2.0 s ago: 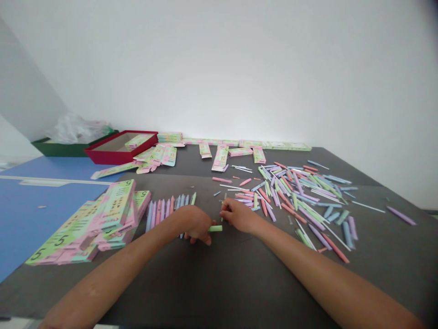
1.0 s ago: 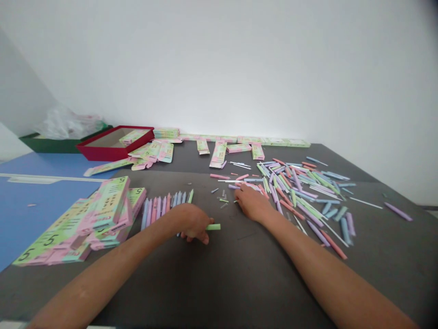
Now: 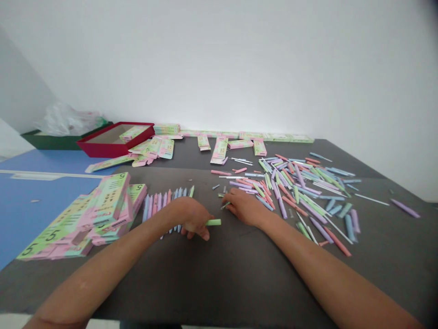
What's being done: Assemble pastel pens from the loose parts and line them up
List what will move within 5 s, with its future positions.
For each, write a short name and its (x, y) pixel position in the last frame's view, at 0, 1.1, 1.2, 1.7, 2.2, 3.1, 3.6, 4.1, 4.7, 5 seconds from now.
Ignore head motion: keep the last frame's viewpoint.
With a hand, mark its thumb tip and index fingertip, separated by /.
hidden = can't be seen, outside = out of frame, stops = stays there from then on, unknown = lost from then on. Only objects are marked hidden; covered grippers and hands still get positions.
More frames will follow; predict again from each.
green pen rear barrel: (214, 222) (209, 215) (209, 215) (209, 215) (210, 216) (209, 215) (210, 213) (212, 213) (213, 210) (214, 209)
small green pen clicker: (225, 206) (225, 205) (220, 212) (219, 214) (219, 214) hidden hidden hidden hidden hidden
assembled green pen: (191, 192) (198, 193) (200, 194) stops
left hand: (206, 241)/(210, 229) (203, 232)/(197, 235) (201, 232)/(198, 235) (202, 232)/(199, 236) (203, 234)/(199, 236) (202, 233)/(199, 234) (206, 231)/(209, 221) unknown
right hand: (227, 207)/(224, 205) (229, 206)/(227, 207) (228, 211)/(225, 213) (225, 214)/(223, 216) (224, 217)/(216, 214) (221, 222)/(218, 215) (215, 218)/(214, 216) (214, 218)/(215, 216) (215, 216)/(212, 213) (215, 215)/(216, 213)

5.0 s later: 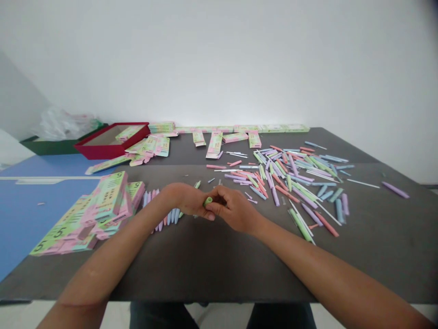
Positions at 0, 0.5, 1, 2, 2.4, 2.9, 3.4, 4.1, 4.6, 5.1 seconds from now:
green pen rear barrel: (208, 201) (205, 205) (206, 206) (206, 205) (207, 206) (205, 205) (203, 204) (194, 195) (188, 194) (190, 194)
white pen refill: hidden hidden hidden (274, 152) (230, 192) (223, 205) (216, 199) (206, 190) (201, 186) (202, 186)
left hand: (210, 219)/(209, 214) (207, 221)/(216, 195) (208, 223)/(218, 196) (207, 223)/(216, 199) (206, 225)/(215, 204) unknown
right hand: (208, 206)/(209, 204) (258, 155)/(253, 155) (273, 178)/(278, 179) (274, 159)/(273, 162) (231, 189)/(234, 190) (218, 208)/(218, 208) (212, 217)/(212, 204) (256, 166)/(256, 170) (315, 184)/(317, 189) (304, 198)/(305, 201)

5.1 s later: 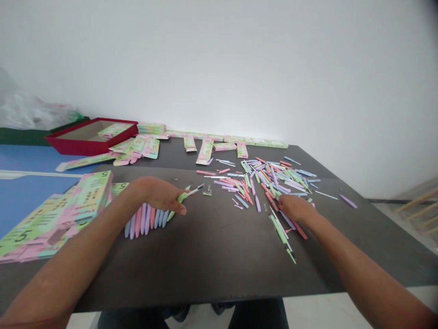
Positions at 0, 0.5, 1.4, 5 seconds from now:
green pen rear barrel: (181, 197) (185, 199) (192, 202) hidden
white pen refill: (194, 191) (197, 193) (205, 197) hidden
right hand: (282, 206)/(283, 209) (277, 187)/(278, 191) (222, 188)/(225, 192) (227, 189)/(232, 187)

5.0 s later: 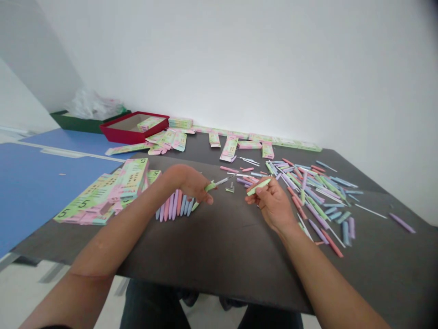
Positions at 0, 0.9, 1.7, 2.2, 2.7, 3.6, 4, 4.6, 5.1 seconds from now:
green pen rear barrel: hidden (214, 198) (215, 200) (216, 202) (216, 203) (217, 205) (217, 207) (219, 210) (220, 210)
green tapered pen front barrel: (259, 186) (259, 183) (255, 187) (237, 195) (235, 199) (235, 201) (235, 202) (235, 206) (237, 207)
right hand: (255, 188)/(259, 186) (260, 185)/(263, 179) (254, 189)/(258, 183) (238, 197)/(239, 193) (234, 201)/(235, 197) (240, 205)/(241, 188) (235, 209)/(239, 198) (239, 208)/(243, 208) (240, 213)/(239, 203)

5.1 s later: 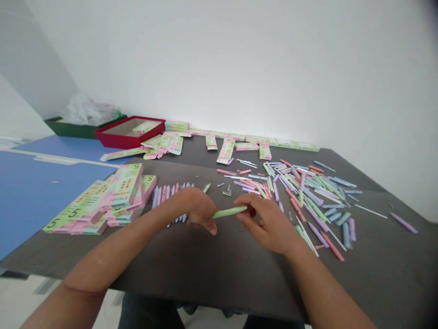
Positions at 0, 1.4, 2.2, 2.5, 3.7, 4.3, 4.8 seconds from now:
green pen rear barrel: (217, 215) (218, 212) (227, 203) (225, 202) (229, 191) (225, 191) (224, 195)
green tapered pen front barrel: (233, 211) (235, 207) (255, 193) (254, 194) (255, 186) (245, 190) (243, 192)
left hand: (213, 235)/(200, 232) (217, 232)/(219, 228) (218, 233)/(223, 211) (216, 230)/(222, 211) (218, 230)/(218, 216) stops
right hand: (236, 218)/(235, 207) (228, 211)/(221, 208) (259, 190)/(252, 192) (258, 191)/(250, 192) (258, 183)/(251, 184) (240, 192)/(237, 187) (239, 194)/(234, 191)

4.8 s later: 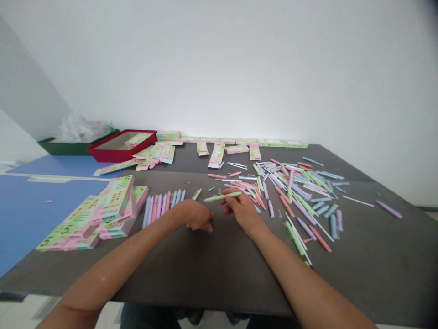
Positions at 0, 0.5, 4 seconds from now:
green tapered pen front barrel: (231, 195) (236, 192) (187, 191)
assembled green pen: (196, 195) (196, 195) (183, 190)
left hand: (210, 232)/(210, 223) (210, 232)/(209, 224) (194, 225)/(201, 205)
right hand: (227, 197)/(223, 194) (231, 192)/(228, 190) (184, 204)/(188, 200)

